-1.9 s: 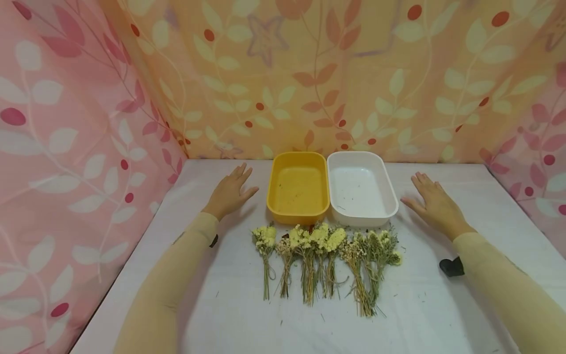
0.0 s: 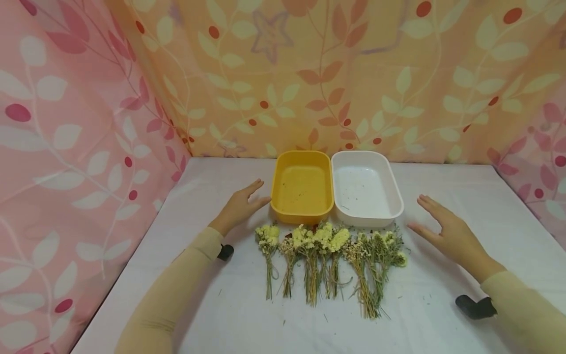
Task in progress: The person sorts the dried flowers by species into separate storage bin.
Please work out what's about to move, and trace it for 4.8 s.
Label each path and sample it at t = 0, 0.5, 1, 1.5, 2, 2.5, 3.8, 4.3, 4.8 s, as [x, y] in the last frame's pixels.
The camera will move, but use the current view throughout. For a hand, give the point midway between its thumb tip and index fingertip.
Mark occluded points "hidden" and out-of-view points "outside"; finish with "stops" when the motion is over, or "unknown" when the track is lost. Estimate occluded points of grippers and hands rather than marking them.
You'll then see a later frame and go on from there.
right hand: [416, 213] [413, 221] [411, 231] [404, 248] [402, 255] [396, 267] [383, 273] [382, 271] [388, 265]

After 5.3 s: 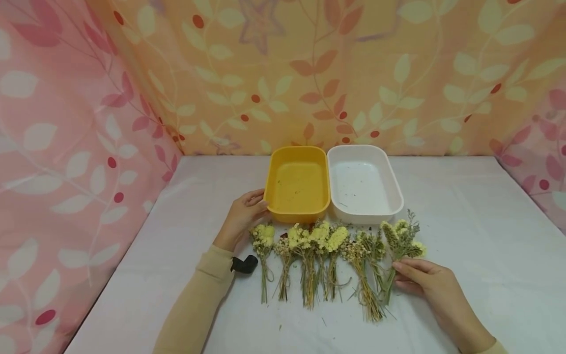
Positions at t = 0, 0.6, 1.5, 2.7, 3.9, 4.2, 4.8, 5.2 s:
yellow and green dried flower bunch: [399, 253] [406, 247] [411, 229] [400, 200] [381, 170] [376, 162] [370, 155] [362, 158]
right hand: [395, 263] [401, 259] [404, 245] [396, 217] [380, 182] [376, 172] [370, 161] [362, 165]

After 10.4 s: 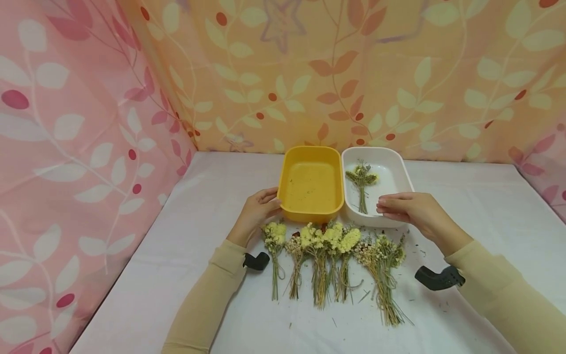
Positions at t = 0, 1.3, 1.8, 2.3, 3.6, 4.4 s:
right hand: [380, 201] [395, 249] [399, 262] [399, 272] [385, 275] [383, 274]

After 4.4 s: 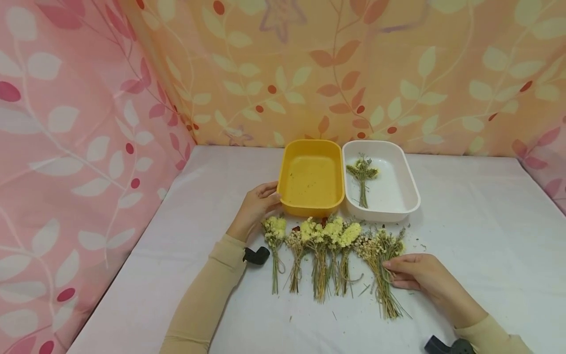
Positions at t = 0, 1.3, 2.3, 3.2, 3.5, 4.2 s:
yellow and green dried flower bunch: [386, 255] [406, 203] [382, 170] [373, 175] stops
right hand: [383, 269] [403, 215] [378, 177] [369, 181] [367, 184] [367, 185]

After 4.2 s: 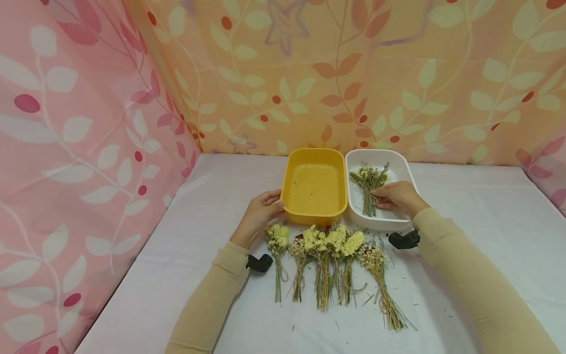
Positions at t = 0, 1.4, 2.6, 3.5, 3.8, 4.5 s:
beige dried flower bunch with straw stems: [381, 282] [381, 282] [381, 282] [381, 282] [380, 281] [370, 280]
right hand: [370, 193] [385, 204] [393, 252] [389, 286] [386, 288] [377, 282]

